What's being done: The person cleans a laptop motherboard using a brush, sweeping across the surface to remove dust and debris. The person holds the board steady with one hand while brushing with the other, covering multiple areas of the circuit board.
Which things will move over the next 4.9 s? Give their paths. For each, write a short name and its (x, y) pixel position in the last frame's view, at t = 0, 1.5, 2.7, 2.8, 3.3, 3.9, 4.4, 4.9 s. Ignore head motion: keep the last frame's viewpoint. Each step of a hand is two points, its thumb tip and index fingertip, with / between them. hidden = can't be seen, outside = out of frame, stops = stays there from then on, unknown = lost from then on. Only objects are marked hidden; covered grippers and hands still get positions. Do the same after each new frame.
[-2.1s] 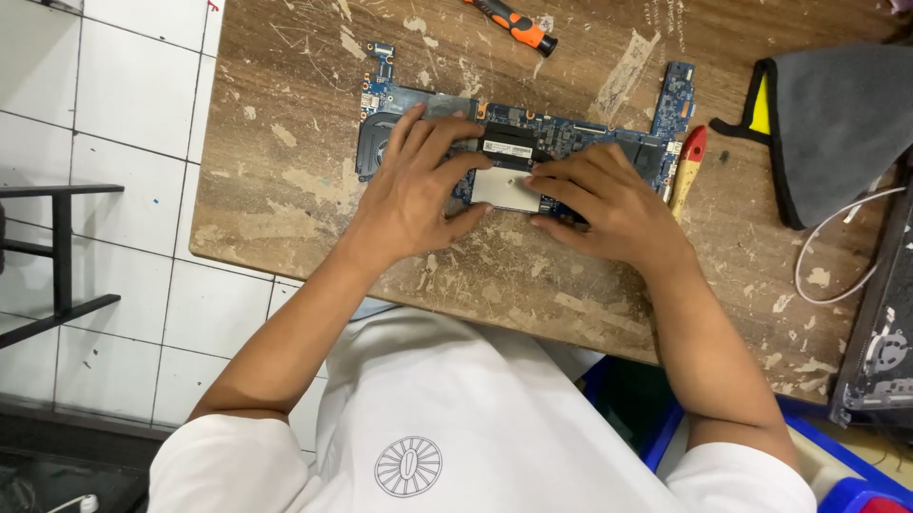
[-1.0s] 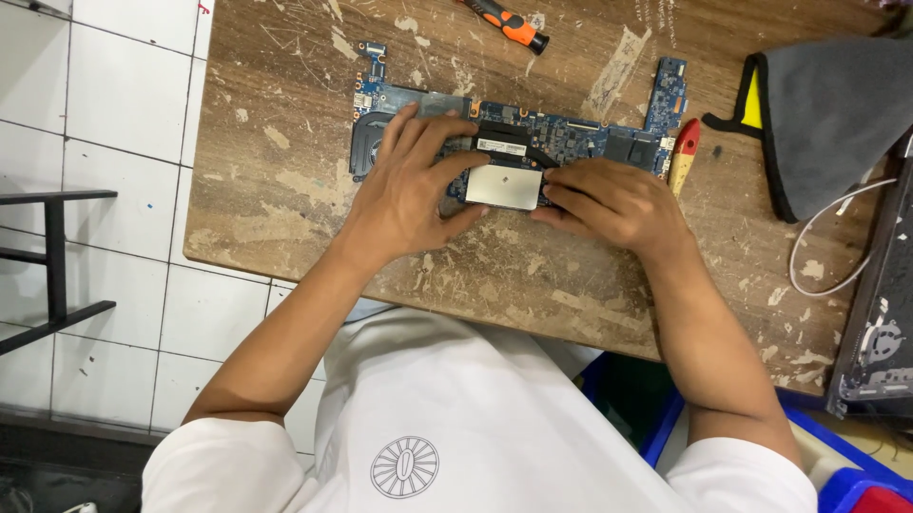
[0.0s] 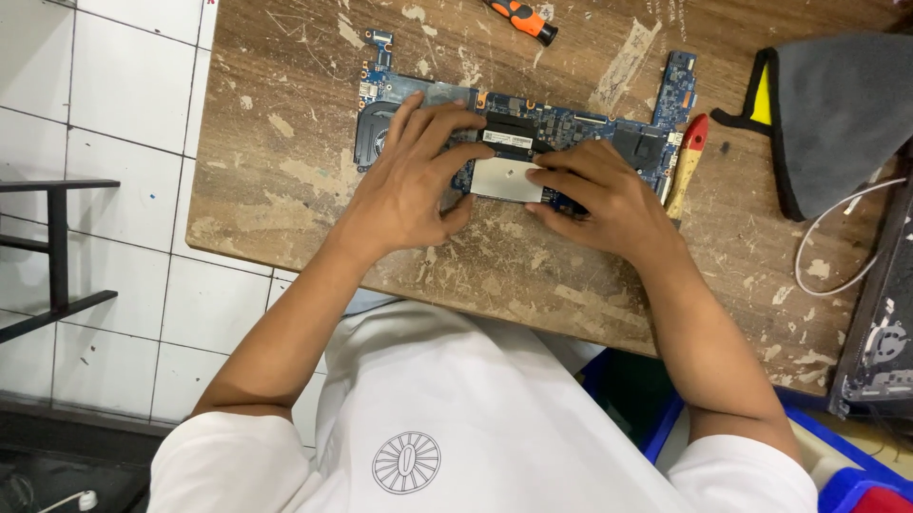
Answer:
left hand: (472, 198)/(488, 153) (484, 195)/(482, 156) (482, 197)/(485, 157) (485, 197)/(484, 158) (477, 207)/(490, 142) (456, 190)/(484, 137) (470, 202)/(488, 149) (474, 199)/(484, 158)
right hand: (528, 206)/(530, 178) (533, 214)/(529, 172) (518, 204)/(520, 159) stops

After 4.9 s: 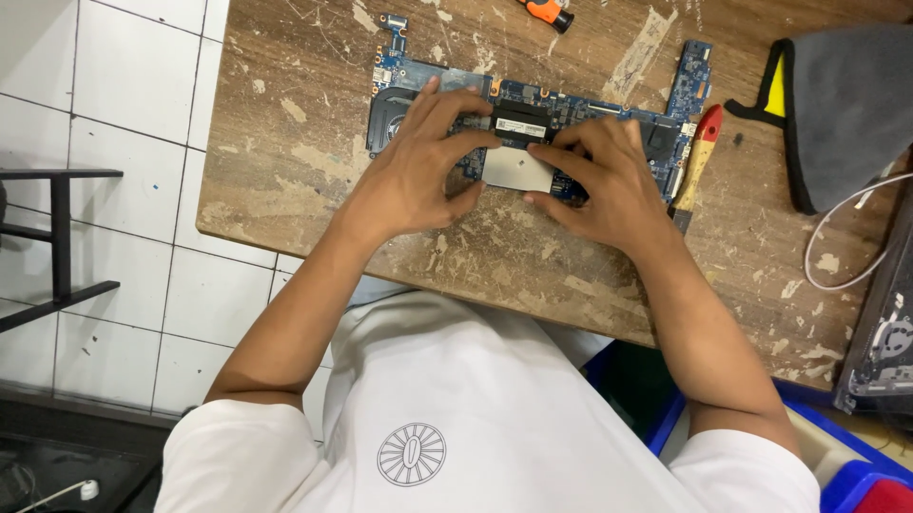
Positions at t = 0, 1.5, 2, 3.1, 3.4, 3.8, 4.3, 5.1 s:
right hand: (526, 197)/(534, 147) (546, 198)/(552, 146) (545, 205)/(544, 143) (553, 193)/(562, 195) (552, 189)/(559, 178) (547, 193)/(551, 176) (542, 199)/(547, 165) (551, 193)/(554, 136)

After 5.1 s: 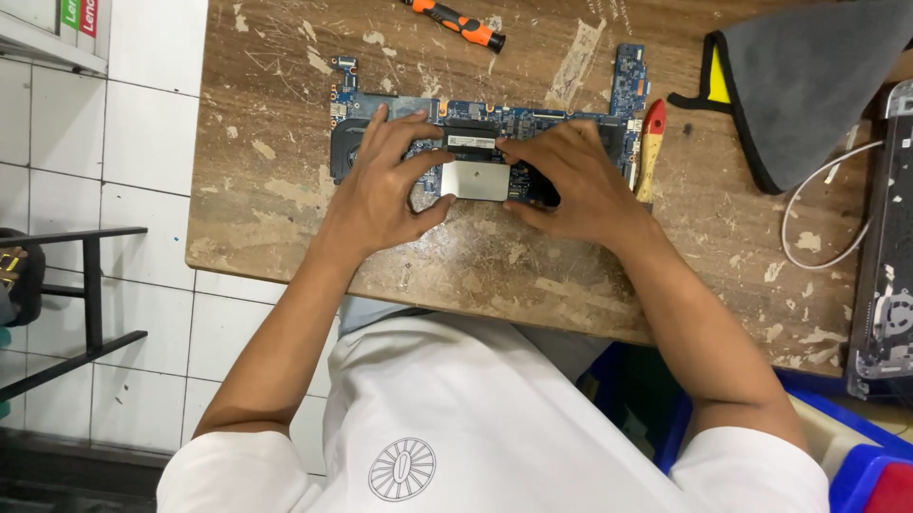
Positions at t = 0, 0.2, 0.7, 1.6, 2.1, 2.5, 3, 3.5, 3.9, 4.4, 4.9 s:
left hand: (452, 200)/(451, 163) (453, 199)/(451, 163) (457, 198)/(452, 157) (460, 198)/(453, 159) (463, 199)/(453, 157) (459, 195)/(457, 159) (461, 197)/(458, 162) (454, 198)/(456, 166) (435, 189)/(453, 167) (435, 180)/(454, 162) (452, 185)/(454, 165)
right hand: (509, 201)/(499, 147) (508, 200)/(498, 146) (504, 200)/(503, 143) (499, 197)/(497, 153) (501, 194)/(497, 155) (503, 199)/(500, 153) (500, 193)/(496, 157) (498, 200)/(496, 162) (484, 202)/(479, 177) (461, 199)/(459, 168) (463, 212)/(460, 175)

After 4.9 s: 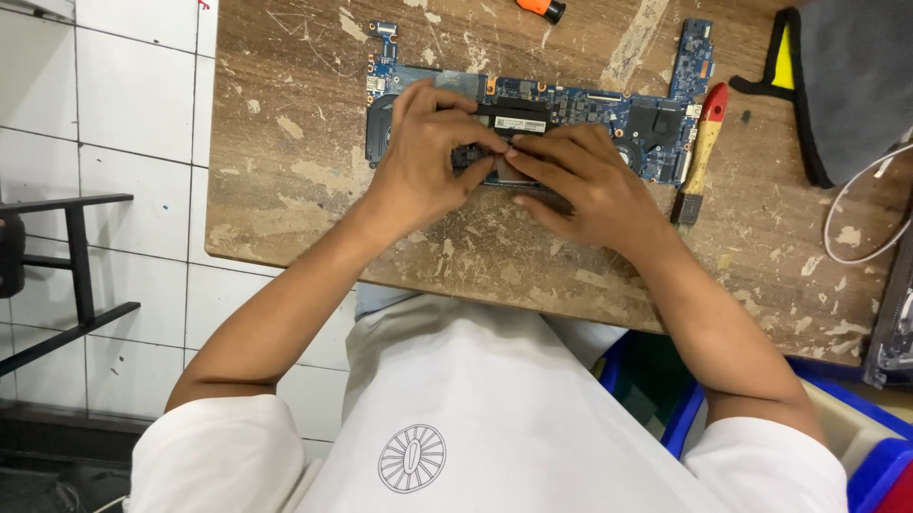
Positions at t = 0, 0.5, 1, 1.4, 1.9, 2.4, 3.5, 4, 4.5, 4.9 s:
silver metal shield plate: (515, 168) (527, 159) (536, 159) (546, 143) (558, 125) (535, 157) (518, 166) stops
left hand: (499, 168)/(504, 147) (510, 158)/(510, 149) (518, 147)/(516, 144) (522, 134)/(519, 124) (528, 113)/(529, 105) (508, 150)/(514, 134) (476, 180)/(486, 136) (491, 182)/(495, 140) stops
right hand: (511, 198)/(512, 159) (539, 182)/(531, 149) (547, 182)/(540, 149) (560, 156)/(539, 133) (584, 134)/(558, 115) (542, 184)/(544, 150) (527, 187)/(529, 159) (526, 186)/(530, 161) (558, 186)/(565, 132) (556, 189)/(562, 129)

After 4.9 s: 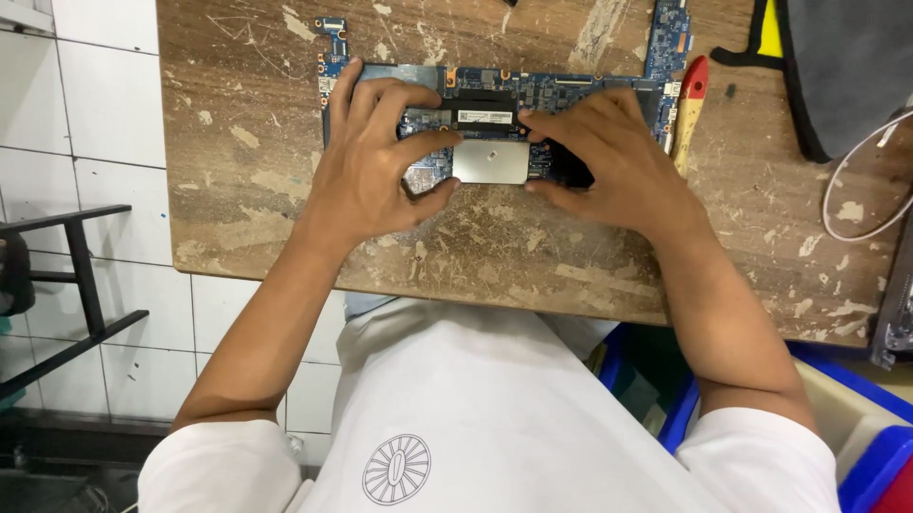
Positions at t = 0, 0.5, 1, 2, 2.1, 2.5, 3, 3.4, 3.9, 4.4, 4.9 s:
right hand: (529, 183)/(527, 121) (524, 182)/(524, 129) (525, 188)/(519, 122) (522, 187)/(525, 105) (522, 187)/(525, 108) (521, 183)/(525, 115) (521, 176)/(520, 152) (523, 181)/(536, 159) (518, 180)/(529, 161) (521, 186)/(527, 154) (523, 186)/(533, 164)

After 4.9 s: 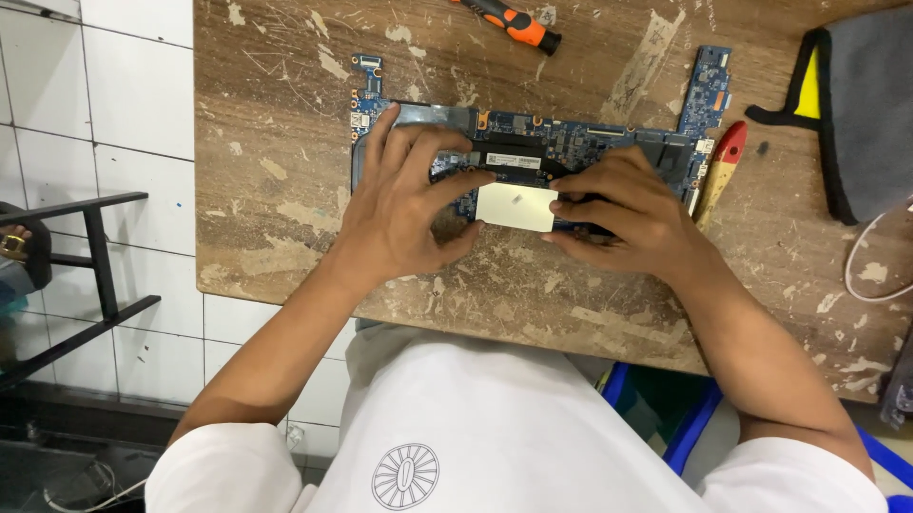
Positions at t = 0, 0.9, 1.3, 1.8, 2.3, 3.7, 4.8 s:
left hand: (484, 222)/(488, 176) (483, 217)/(488, 178) (485, 218)/(483, 175) (485, 217)/(483, 176) (483, 216)/(483, 177) (483, 219)/(478, 165) (487, 228)/(494, 129)
right hand: (544, 232)/(556, 213) (541, 231)/(558, 209) (540, 228)/(554, 207) (544, 227)/(552, 208) (543, 230)/(554, 210) (542, 228)/(552, 208) (539, 229)/(568, 153)

